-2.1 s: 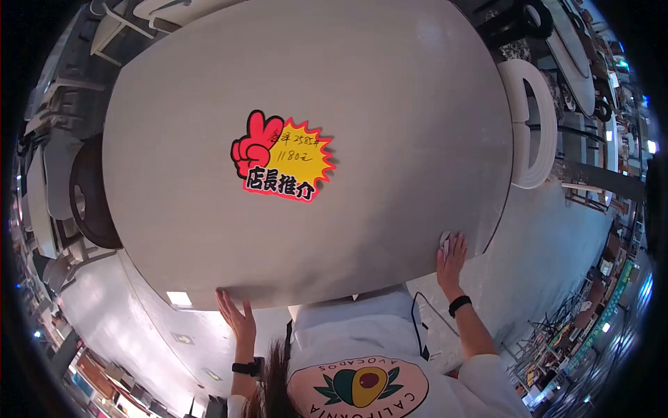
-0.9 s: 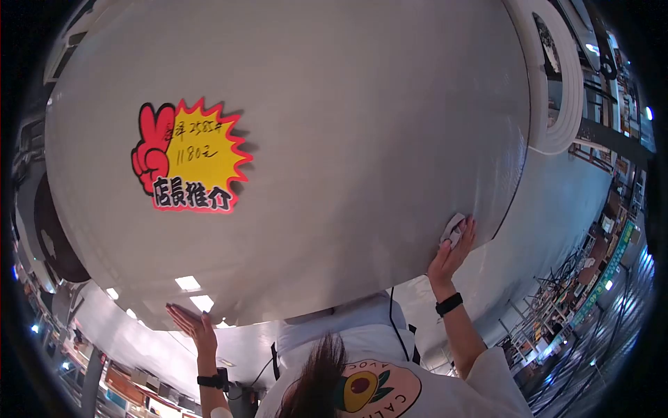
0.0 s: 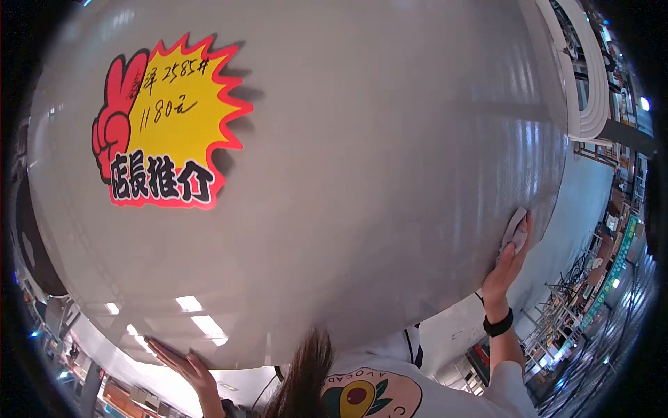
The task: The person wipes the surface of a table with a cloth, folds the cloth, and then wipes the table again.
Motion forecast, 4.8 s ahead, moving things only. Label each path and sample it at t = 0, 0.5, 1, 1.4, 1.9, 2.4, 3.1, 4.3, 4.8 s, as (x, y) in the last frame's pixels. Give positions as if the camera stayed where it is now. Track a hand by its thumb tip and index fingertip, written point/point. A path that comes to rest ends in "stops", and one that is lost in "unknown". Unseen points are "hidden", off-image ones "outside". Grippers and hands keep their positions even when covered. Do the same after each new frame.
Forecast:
small pale cleaning cloth: (516, 232) (515, 233) (356, 338) (497, 250) (321, 353) (520, 238) (273, 367) (369, 333) (460, 279)
left hand: (189, 355)/(151, 341) (185, 354)/(151, 343) (183, 355)/(154, 345) (181, 358)/(159, 347) (180, 359)/(159, 346) (178, 359)/(159, 346) (178, 360)/(160, 347) (294, 359)/(276, 350) (290, 358)/(275, 348)
right hand: (514, 244)/(529, 217) (513, 248)/(528, 219) (358, 351)/(355, 329) (487, 267)/(506, 235) (326, 360)/(318, 350) (518, 249)/(530, 226) (288, 372)/(273, 368) (365, 339)/(374, 327) (438, 288)/(468, 274)

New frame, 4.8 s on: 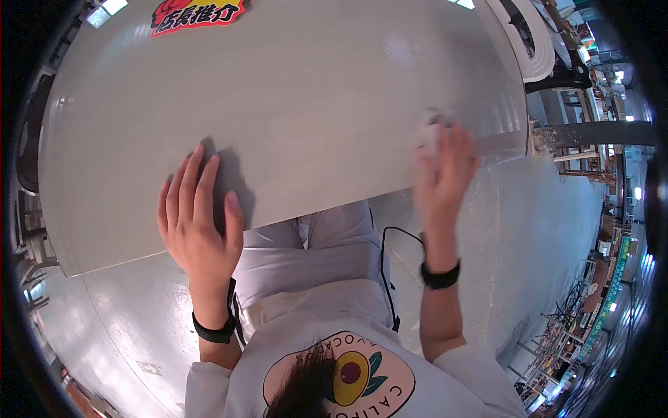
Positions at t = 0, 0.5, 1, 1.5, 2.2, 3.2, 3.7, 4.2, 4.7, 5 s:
small pale cleaning cloth: (433, 134) (295, 194) (516, 123) (228, 186) (138, 213) (219, 212) (182, 232) (271, 189) (276, 191) (282, 198)
left hand: (224, 192)/(213, 156) (210, 198)/(205, 164) (212, 198)/(209, 165) (195, 207)/(181, 168) (121, 213)/(118, 195) (238, 234)/(213, 185) (208, 236)/(172, 202) (305, 207)/(313, 168) (305, 212)/(322, 165) (313, 209)/(323, 174)
right hand: (414, 157)/(439, 123) (298, 219)/(301, 168) (510, 123)/(522, 119) (238, 211)/(238, 155) (417, 164)/(441, 137) (445, 166)/(443, 138) (446, 165)/(445, 137) (454, 185)/(458, 171) (431, 152)/(403, 136) (433, 153)/(404, 135)

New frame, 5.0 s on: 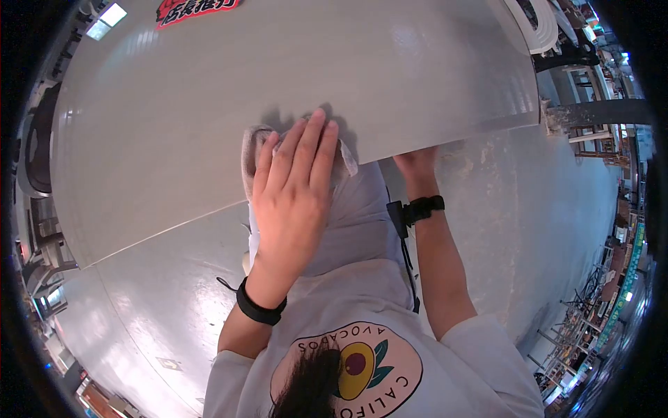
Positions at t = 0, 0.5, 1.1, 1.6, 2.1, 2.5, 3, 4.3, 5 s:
small pale cleaning cloth: (286, 155) (285, 153) (299, 149) (294, 159) (298, 157) (300, 155) (304, 155) (363, 171) (280, 194)
folding table leaf: hidden hidden (356, 152) (357, 154) (357, 154) (361, 156) (360, 160) (308, 177) (286, 188)
left hand: (319, 165)/(327, 128) (318, 160)/(327, 122) (316, 165)/(337, 122) (314, 172)/(331, 131) (317, 171)/(335, 130) (319, 169)/(337, 128) (323, 170)/(342, 130) (380, 176)/(393, 154) (288, 200)/(270, 171)
right hand: (443, 120)/(413, 104) (432, 122)/(412, 110) (435, 119)/(418, 112) (423, 114)/(412, 109) (429, 115)/(417, 110) (430, 126)/(420, 115) (432, 140)/(434, 135) (427, 151)/(420, 143) (374, 183)/(387, 157)

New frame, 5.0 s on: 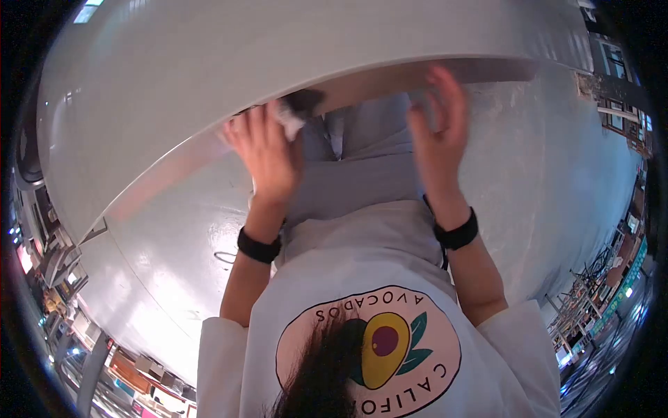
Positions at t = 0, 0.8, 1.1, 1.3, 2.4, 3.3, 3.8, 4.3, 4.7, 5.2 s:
small pale cleaning cloth: (284, 119) (295, 127) (306, 112) (435, 78) (386, 94) (392, 82) (453, 79) (528, 73) (529, 72) (529, 68)
folding table leaf: (318, 98) (318, 98) (318, 98) (318, 98) (300, 109) (296, 99) (294, 100) (286, 99) (284, 95) hidden
left hand: (295, 126)/(268, 90) (299, 124)/(305, 93) (234, 143)/(238, 121) (232, 150)/(261, 147) (168, 157)/(180, 145) (234, 133)/(210, 116) (229, 134)/(209, 119) (230, 132)/(210, 128) (228, 128)/(205, 128) (219, 127)/(202, 118)
right hand: (413, 102)/(431, 69) (285, 166)/(281, 89) (317, 126)/(305, 95) (435, 82)/(450, 53) (393, 86)/(380, 59) (400, 73)/(397, 51) (449, 82)/(452, 51) (500, 63)/(533, 51) (508, 58)/(537, 51) (508, 57)/(534, 41)

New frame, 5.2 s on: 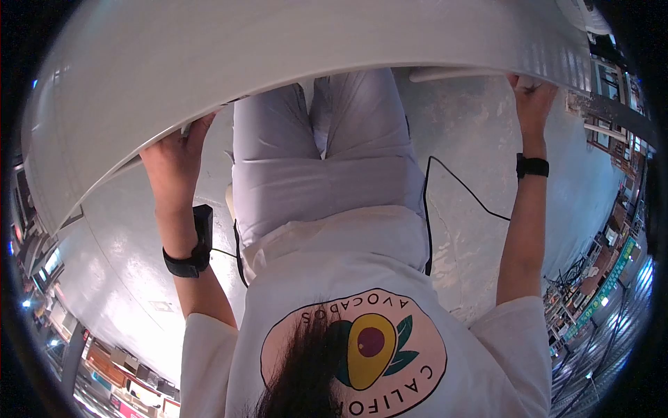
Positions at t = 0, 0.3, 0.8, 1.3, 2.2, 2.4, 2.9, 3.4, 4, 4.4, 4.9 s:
small pale cleaning cloth: (528, 83) (492, 77) (481, 75) (501, 79) hidden hidden hidden hidden (421, 94) (485, 99) (564, 117)
left hand: (211, 111)/(194, 100) (208, 110)/(193, 98) (213, 106)/(197, 93) (184, 117)/(156, 112) (214, 169)/(200, 152) (208, 191)/(201, 179) (119, 92)/(106, 61) (123, 92)/(114, 62) (119, 91)/(113, 62) (115, 94)/(112, 61) (121, 88)/(118, 57)
right hand: (508, 69)/(538, 59) (467, 66)/(496, 51) (465, 65)/(488, 50) (508, 67)/(528, 55) (500, 57)/(522, 49) (377, 72)/(400, 36) (521, 74)/(545, 67) (391, 75)/(415, 37) (413, 77)/(433, 45) (502, 83)/(531, 80) (559, 124)/(567, 108)

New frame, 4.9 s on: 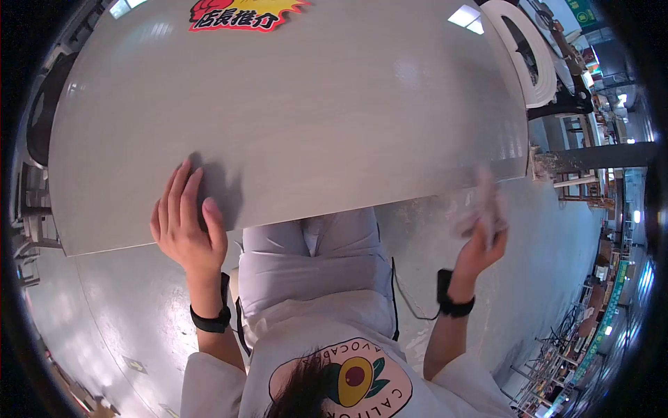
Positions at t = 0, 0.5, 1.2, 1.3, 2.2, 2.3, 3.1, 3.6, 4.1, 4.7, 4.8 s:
small pale cleaning cloth: (483, 212) (315, 168) (507, 153) (516, 148) (489, 183) (482, 167) (301, 193) (108, 211) (61, 200) (57, 222) (59, 232)
left hand: (204, 196)/(198, 169) (203, 196)/(196, 170) (198, 193)/(200, 168) (199, 195)/(199, 169) (196, 197)/(197, 168) (196, 198)/(197, 169) (329, 224)/(317, 179) (100, 216)/(94, 199) (60, 204)/(57, 191) (57, 222)/(53, 213) (58, 230)/(56, 223)
right hand: (478, 219)/(487, 204) (277, 234)/(289, 179) (504, 165)/(510, 149) (515, 156)/(519, 143) (503, 176)/(510, 172) (468, 173)/(489, 160) (388, 202)/(387, 168) (438, 175)/(432, 153) (441, 178)/(430, 156) (440, 183)/(431, 163) (448, 178)/(438, 158)

